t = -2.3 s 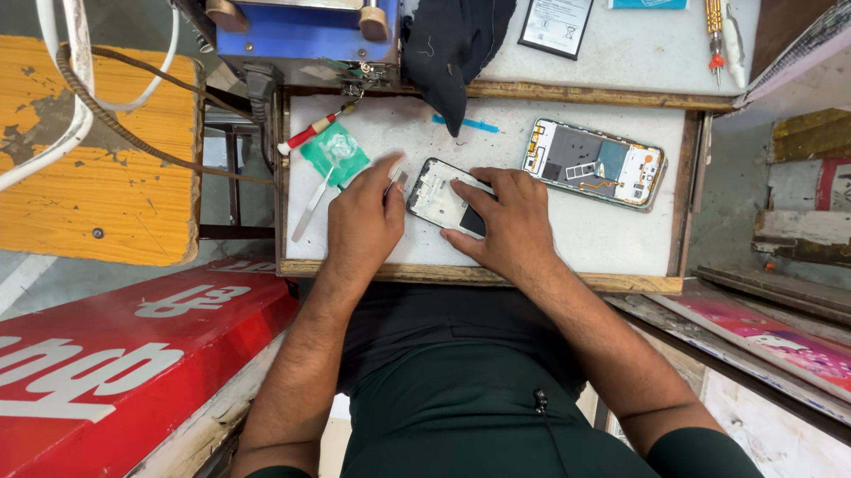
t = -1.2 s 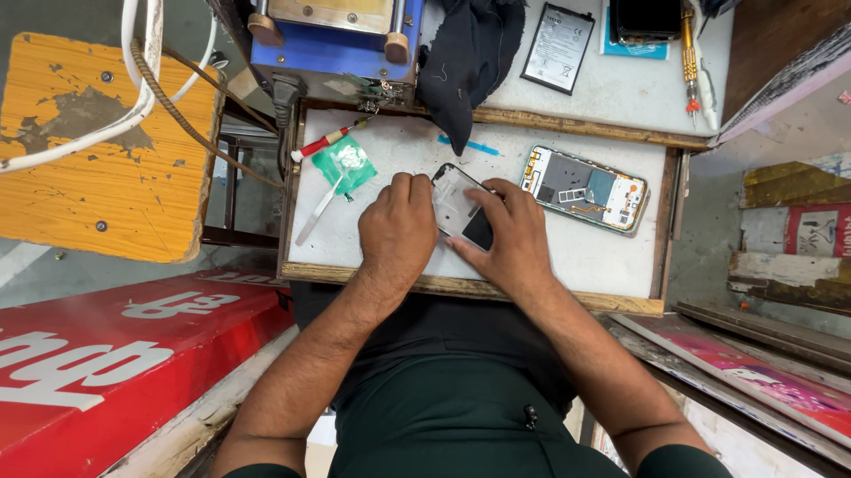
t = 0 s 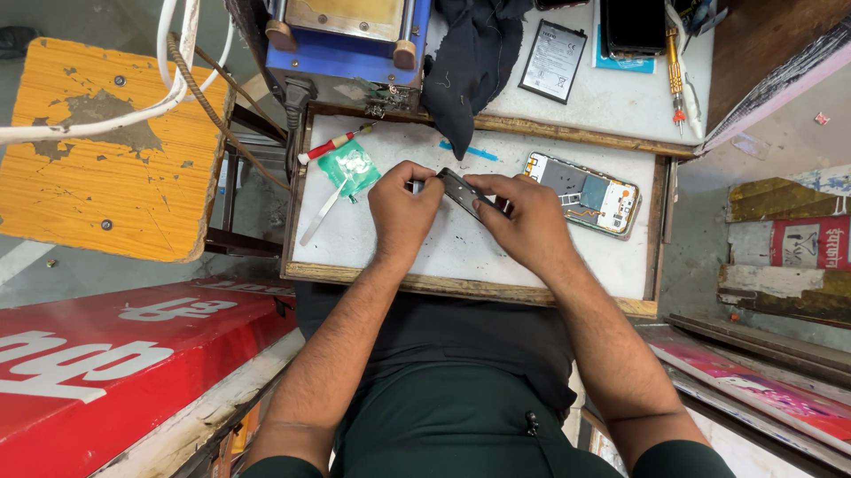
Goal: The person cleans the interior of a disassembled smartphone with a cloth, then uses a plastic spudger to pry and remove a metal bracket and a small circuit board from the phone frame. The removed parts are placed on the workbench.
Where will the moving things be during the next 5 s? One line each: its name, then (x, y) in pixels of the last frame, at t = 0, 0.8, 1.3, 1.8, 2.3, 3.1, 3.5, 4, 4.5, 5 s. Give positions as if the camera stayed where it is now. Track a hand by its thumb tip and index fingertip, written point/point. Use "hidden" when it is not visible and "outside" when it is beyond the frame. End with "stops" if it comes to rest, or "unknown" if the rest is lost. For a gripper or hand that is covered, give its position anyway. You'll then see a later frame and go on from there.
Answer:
grey phone frame with black rim: (473, 202) (480, 203) (486, 200) (487, 201) (474, 213) (479, 215) (483, 221) (480, 227) stops
small metal scraper blade: hidden hidden hidden (384, 200) (391, 193) (403, 182) (425, 168) hidden hidden hidden
left hand: (437, 179)/(435, 177) (445, 180)/(441, 172) (450, 170)/(450, 167) (400, 195)/(395, 190) (439, 172)/(434, 157) (420, 162)/(417, 163) (420, 171)/(421, 155) (443, 173)/(443, 161) stops
right hand: (476, 206)/(471, 179) (483, 210)/(477, 183) (491, 204)/(489, 178) (508, 187)/(512, 162) (485, 205)/(487, 177) (493, 213)/(490, 178) (508, 193)/(471, 160) (494, 195)/(455, 172) stops

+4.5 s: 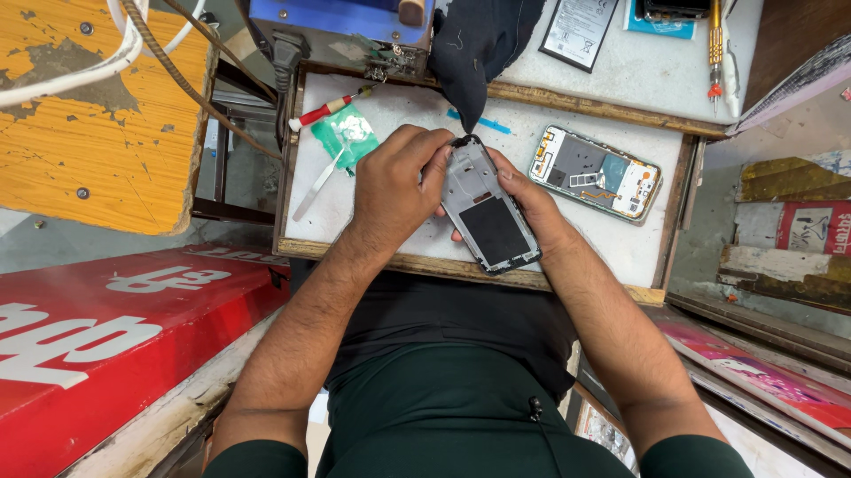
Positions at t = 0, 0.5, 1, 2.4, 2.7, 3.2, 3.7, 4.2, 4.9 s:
left hand: (446, 148)/(447, 136) (446, 152)/(446, 137) (445, 152)/(446, 138) (440, 157)/(439, 143) (441, 158)/(443, 144) (422, 155)/(424, 141) (424, 161)/(426, 146) (432, 157)/(433, 141) (440, 153)/(440, 141)
right hand: (502, 172)/(461, 145) (497, 170)/(464, 149) (496, 175)/(457, 155) (492, 175)/(458, 159) (489, 175)/(456, 164) (491, 175)/(449, 152) stops

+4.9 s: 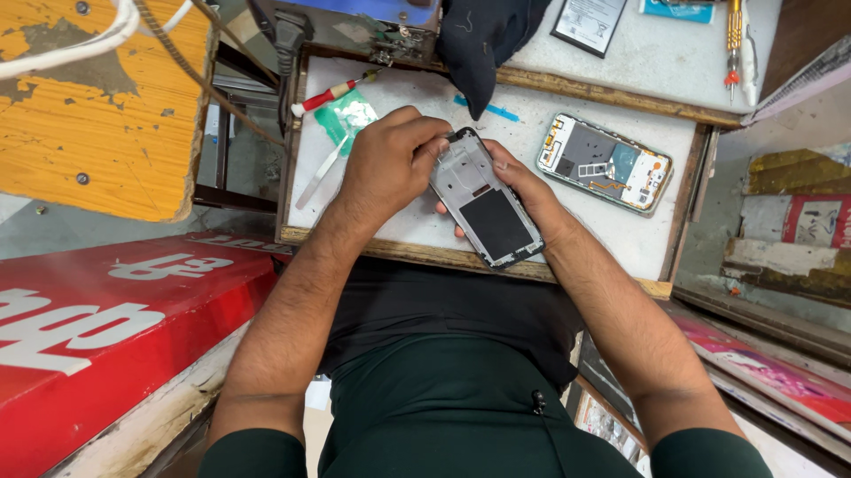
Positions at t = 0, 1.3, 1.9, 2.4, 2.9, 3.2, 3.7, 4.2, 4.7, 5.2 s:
left hand: (445, 141)/(446, 129) (443, 145)/(443, 128) (444, 135)/(450, 124) (438, 142)/(450, 121) (448, 144)/(448, 137) (450, 140)/(445, 131) (446, 137)/(441, 135) (429, 140)/(427, 134) (442, 152)/(435, 143) (420, 143)/(417, 139)
right hand: (498, 162)/(459, 141) (496, 162)/(458, 143) (493, 161)/(459, 145) (495, 162)/(457, 142) (492, 156)/(460, 143) (489, 156)/(459, 145) (484, 162)/(459, 145) (489, 162)/(456, 145) (482, 175)/(456, 154) (487, 170)/(454, 150)

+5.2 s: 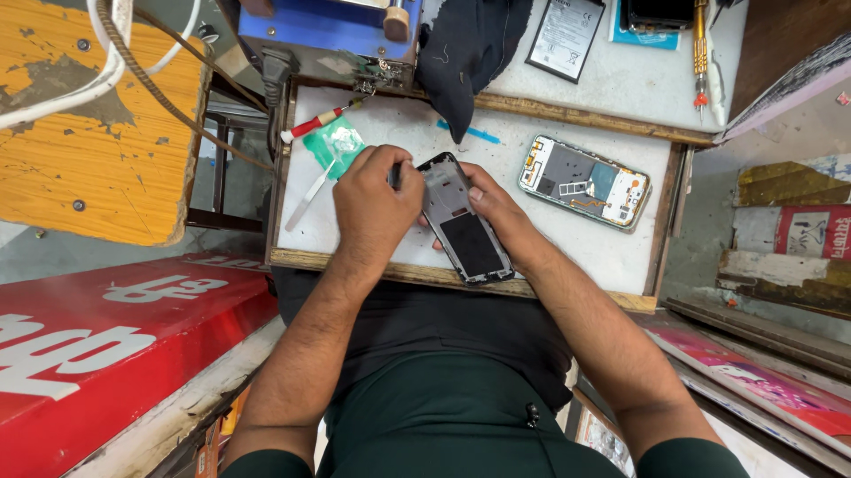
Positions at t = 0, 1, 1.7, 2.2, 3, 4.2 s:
grey phone frame with black rim: (463, 219) (463, 221) (470, 214) (484, 195) (448, 187) (444, 188)
small metal scraper blade: (395, 175) hidden (369, 177) (382, 154) (448, 136) (457, 136)
left hand: (408, 164)/(405, 160) (422, 172)/(421, 160) (390, 155)/(386, 156) (387, 159)/(377, 129) (455, 146)/(451, 126) (459, 145)/(457, 130)
right hand: (473, 189)/(443, 170) (469, 194)/(446, 172) (496, 190)/(464, 154) (505, 172)/(470, 147) (457, 199)/(438, 181) (455, 202)/(439, 187)

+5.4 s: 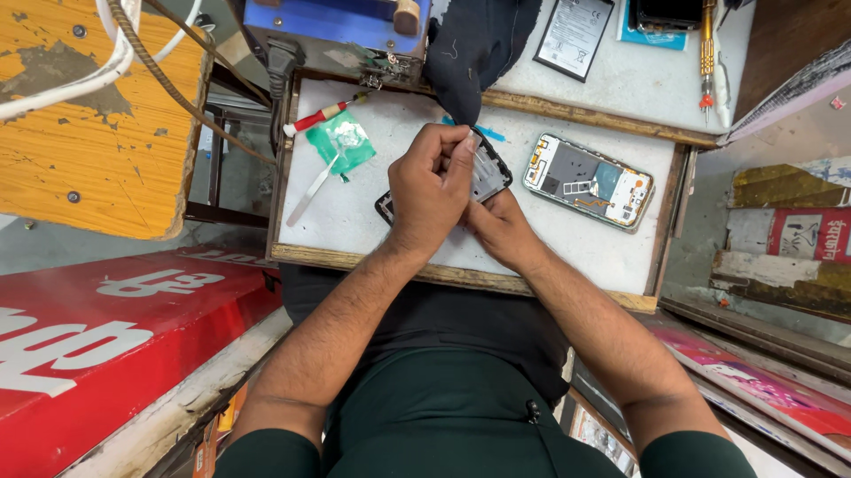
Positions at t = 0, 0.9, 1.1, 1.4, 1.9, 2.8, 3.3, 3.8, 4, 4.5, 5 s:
small metal scraper blade: (469, 135) (470, 129) (474, 131) (469, 130) hidden hidden (476, 152) hidden hidden hidden (483, 170)
left hand: (470, 141)/(466, 135) (475, 138)/(470, 136) (475, 137)/(470, 137) (471, 137)/(466, 134) (497, 160)/(488, 159) (505, 167)/(496, 166) (487, 168)/(483, 149) (491, 179)/(490, 165) (489, 179)/(489, 164) (491, 173)/(488, 163) (491, 175)/(488, 151)
right hand: (454, 195)/(442, 204) (452, 194)/(436, 195) (451, 190)/(437, 193) (454, 193)/(438, 195) (450, 188)/(443, 198) (454, 195)/(445, 185) (455, 194)/(442, 175) (450, 196)/(443, 176) (454, 200)/(444, 181) (454, 197)/(448, 181) (458, 193)/(445, 172)

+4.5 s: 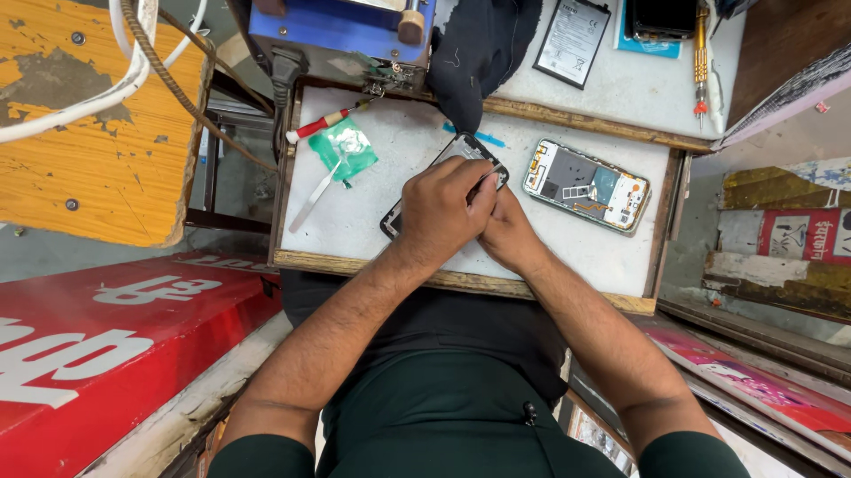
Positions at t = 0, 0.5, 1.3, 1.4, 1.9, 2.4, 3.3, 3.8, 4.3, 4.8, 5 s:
grey phone frame with black rim: (444, 193) (444, 194) (445, 191) (446, 190) (448, 189) (444, 190) (449, 194) (452, 193) (466, 216) (510, 187) (502, 191)
small metal scraper blade: hidden (483, 175) (489, 170) (490, 169) (494, 166) hidden hidden (450, 127) (391, 142) (336, 156) (336, 156)
dark cleaning cloth: (479, 52) (479, 52) (479, 52) (479, 52) (479, 52) (479, 52) (479, 52) (479, 52) (479, 52) (502, 34) (496, 33)
left hand: (491, 178)/(487, 168) (490, 180)/(488, 156) (493, 178)/(493, 157) (495, 178)/(497, 158) (497, 173)/(498, 157) (498, 182)/(501, 164) (464, 147)/(463, 129) (450, 138)/(445, 112) (372, 166)/(370, 144) (498, 52)/outside (477, 60)/outside
right hand: (454, 202)/(448, 186) (457, 198)/(444, 177) (460, 195)/(442, 166) (458, 194)/(442, 166) (457, 193)/(442, 178) (455, 197)/(442, 188) (456, 199)/(442, 186) (456, 199)/(442, 181) (477, 200)/(472, 154) (535, 169)/(489, 136) (542, 144)/(494, 115)

